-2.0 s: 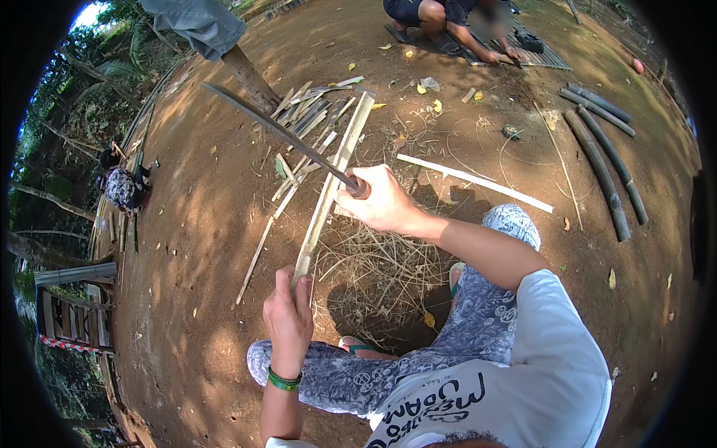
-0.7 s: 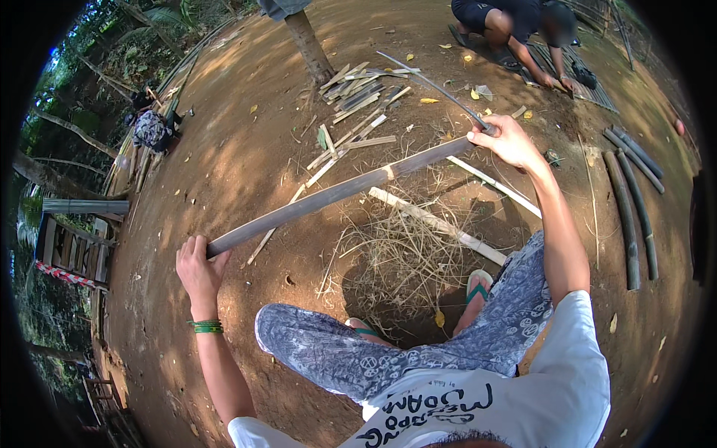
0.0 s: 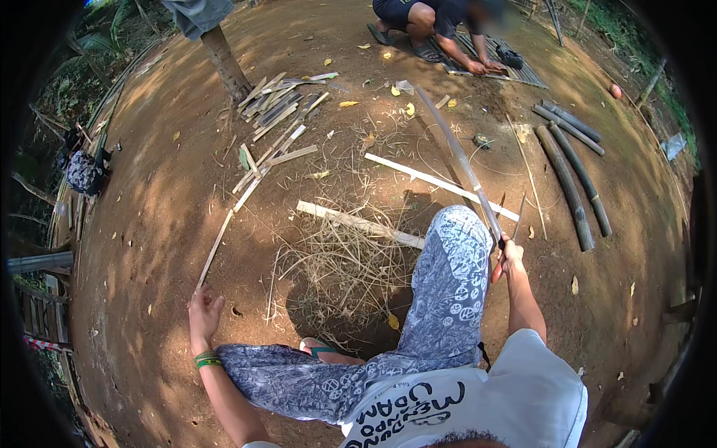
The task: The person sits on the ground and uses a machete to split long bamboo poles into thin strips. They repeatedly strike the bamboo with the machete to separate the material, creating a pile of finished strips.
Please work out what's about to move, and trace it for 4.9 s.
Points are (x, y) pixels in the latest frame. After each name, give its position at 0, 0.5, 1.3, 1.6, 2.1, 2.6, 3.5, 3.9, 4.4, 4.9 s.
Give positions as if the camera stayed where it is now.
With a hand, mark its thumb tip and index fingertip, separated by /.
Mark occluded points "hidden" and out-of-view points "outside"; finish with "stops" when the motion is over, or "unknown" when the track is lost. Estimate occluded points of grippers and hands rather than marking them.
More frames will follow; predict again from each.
machete: (516, 227) (546, 204) (466, 187) (469, 185) (453, 196) (386, 133) (336, 225) (289, 261) (322, 211) (325, 202)
bamboo strip with dark skin: (463, 160) (508, 159) stops
bamboo strip with dark skin: (443, 185) (443, 185) (443, 185) (443, 185) (434, 188) (312, 152) (222, 319) (242, 304) (284, 294) (318, 269)
left hand: (218, 297)/(204, 285) (224, 310)/(216, 301) (223, 324)/(219, 323) (221, 332)/(219, 332) (225, 318)/(221, 317) (203, 263)/(206, 254) (178, 336)/(191, 313) (239, 319)/(239, 284) (302, 307)/(290, 261) (321, 300)/(317, 243)
right hand: (503, 230)/(503, 242) (530, 202)/(529, 209) (478, 214)/(481, 208) (478, 209)/(480, 203) (471, 221)/(475, 210) (423, 162)/(425, 146) (348, 276)/(348, 262) (312, 310)/(318, 305) (319, 277)/(324, 258) (317, 270)/(322, 247)

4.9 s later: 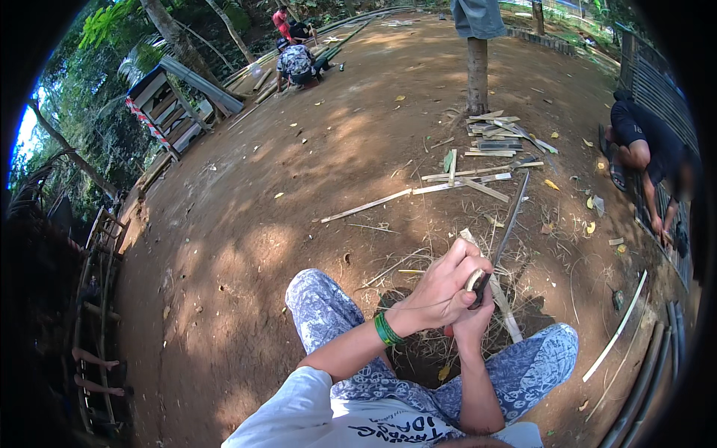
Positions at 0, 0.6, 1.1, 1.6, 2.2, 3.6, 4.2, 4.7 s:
machete: (502, 244) (519, 256) (499, 241) (483, 254) (482, 272) (421, 288) (390, 279) (409, 286)
bamboo strip with dark skin: (477, 281) (506, 293) (476, 301) (418, 283) (414, 276) (422, 288) (400, 289) (403, 288)
left hand: (471, 300)/(488, 265) (394, 185)/(403, 205) (476, 296)/(495, 283) (361, 270)/(386, 294) (368, 257)/(381, 276) (349, 323)/(361, 336) (316, 292)/(339, 315) (332, 291)/(349, 317)
right hand: (456, 285)/(472, 273) (477, 286)/(483, 279) (458, 290)/(466, 283) (457, 299)/(487, 271) (467, 302)/(476, 305) (427, 334)/(426, 349) (404, 331)/(405, 341) (416, 322)/(421, 329)

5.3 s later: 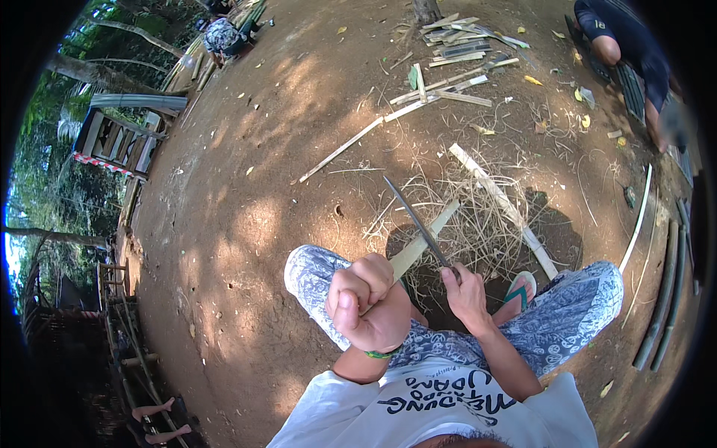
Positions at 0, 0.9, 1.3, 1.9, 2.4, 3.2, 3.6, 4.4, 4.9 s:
machete: (423, 231) (422, 230) (432, 224) (424, 236) (456, 199) (453, 168) (471, 131) (411, 182) (417, 177)
bamboo strip with dark skin: (410, 254) (417, 250) (413, 251) (415, 239) (397, 255) (407, 257) (441, 224) (446, 190) (405, 132)
left hand: (340, 297)/(364, 308) (362, 285)/(382, 297) (355, 282)/(377, 295) (367, 285)/(387, 293) (345, 285)/(369, 301) (321, 381)/(362, 363) (391, 331)/(387, 328) (441, 223)/(448, 228) (414, 193)/(419, 185)
right hand: (439, 268)/(450, 277) (444, 276)/(450, 282) (453, 268)/(457, 274) (450, 280)/(452, 285) (445, 237)/(438, 252) (432, 219)/(440, 224) (451, 197)/(465, 188) (462, 229)/(471, 214) (468, 209)/(483, 204)

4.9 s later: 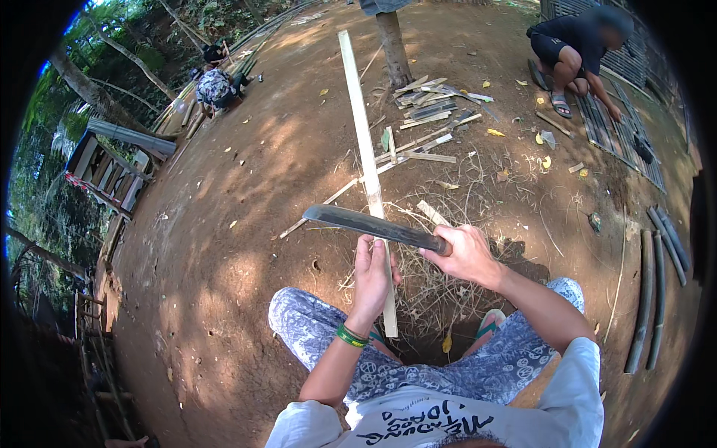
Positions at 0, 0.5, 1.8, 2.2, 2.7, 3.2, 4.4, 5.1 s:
machete: (383, 228) (392, 226) (448, 161) (501, 133) (368, 264) (398, 180) (387, 241) (459, 139)
bamboo strip with dark skin: (373, 190) (407, 197) (416, 260) (420, 256) (383, 225) (404, 231) (396, 234) (411, 262)
left hand: (380, 242)/(385, 235) (410, 259)/(413, 248) (386, 354)/(393, 336) (366, 382)/(371, 369) (379, 266)/(397, 269) (396, 296)/(415, 299) (383, 305)/(401, 307) (361, 367)/(376, 370)
right hand: (427, 253)/(441, 248) (451, 228)/(453, 221) (489, 182)/(496, 183) (518, 171)/(522, 170) (429, 262)/(438, 256) (455, 206)/(461, 205) (451, 235)/(457, 232) (497, 170)/(503, 172)

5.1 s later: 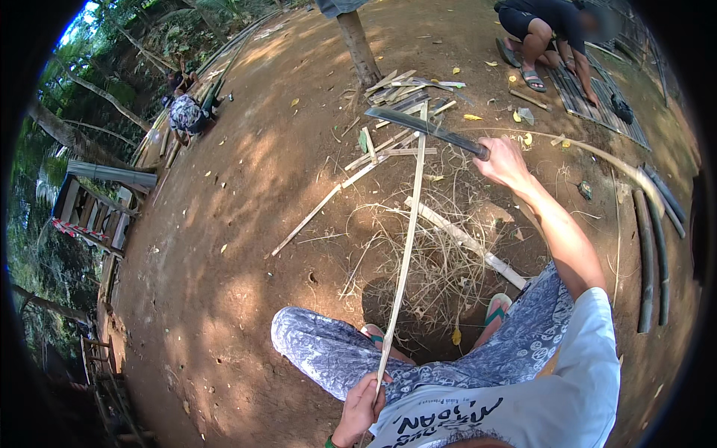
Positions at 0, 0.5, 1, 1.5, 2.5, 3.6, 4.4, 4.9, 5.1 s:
machete: (435, 131) (476, 114) (453, 111) (376, 229) (369, 233) (498, 98) (476, 88) (364, 250) (369, 243)
bamboo strip with dark skin: (406, 263) (422, 259) (421, 261) (397, 213) (392, 214) (431, 257) (433, 223) (402, 233) (404, 229)
left hand: (373, 377)/(388, 377) (372, 398)/(388, 396) (391, 348)/(411, 347) (387, 278)/(406, 273) (389, 270)/(408, 275) (371, 392)/(379, 400) (409, 319)/(395, 285) (410, 274)/(406, 246) (412, 283)/(402, 248)
right hand: (478, 157)/(485, 158) (498, 147)/(502, 150) (448, 151)/(447, 157) (431, 237)/(439, 229) (430, 224)/(433, 218) (508, 134)/(512, 139) (460, 127)/(474, 145) (424, 248)/(433, 239) (426, 234)/(435, 227)

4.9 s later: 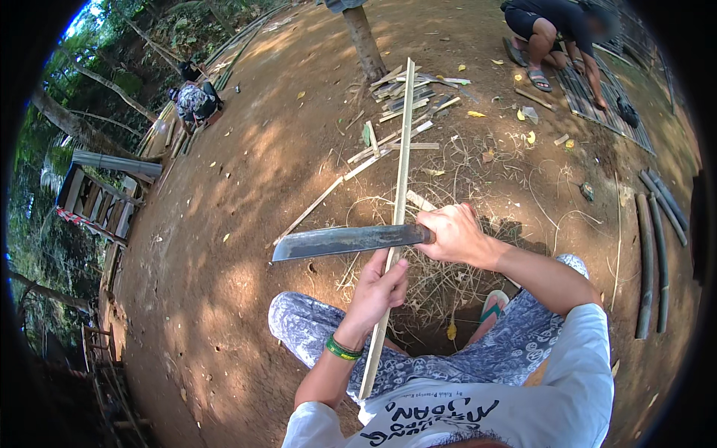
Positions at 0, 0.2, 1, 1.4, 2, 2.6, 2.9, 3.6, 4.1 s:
machete: (361, 237) (366, 231) (468, 103) (450, 94) (493, 75) (518, 75) (500, 71) (480, 95) (481, 70)
bamboo strip with dark skin: (399, 222) (400, 218) (427, 260) (363, 217) (444, 176) (426, 173) (401, 171) (441, 178) (438, 175)
left hand: (404, 262)/(402, 235) (406, 272)/(398, 237) (379, 391)/(381, 356) (365, 289)/(367, 262) (432, 269)/(426, 240) (424, 274)/(413, 249) (413, 271)/(393, 249) (440, 263)/(429, 238) (439, 221)/(439, 195)
right hand: (420, 239)/(429, 230) (422, 224)/(432, 218) (496, 138)/(505, 143) (452, 147)/(458, 149) (471, 114)/(464, 114) (488, 111)/(490, 115) (477, 115)/(480, 125) (452, 146)/(459, 141) (472, 118)/(478, 121)

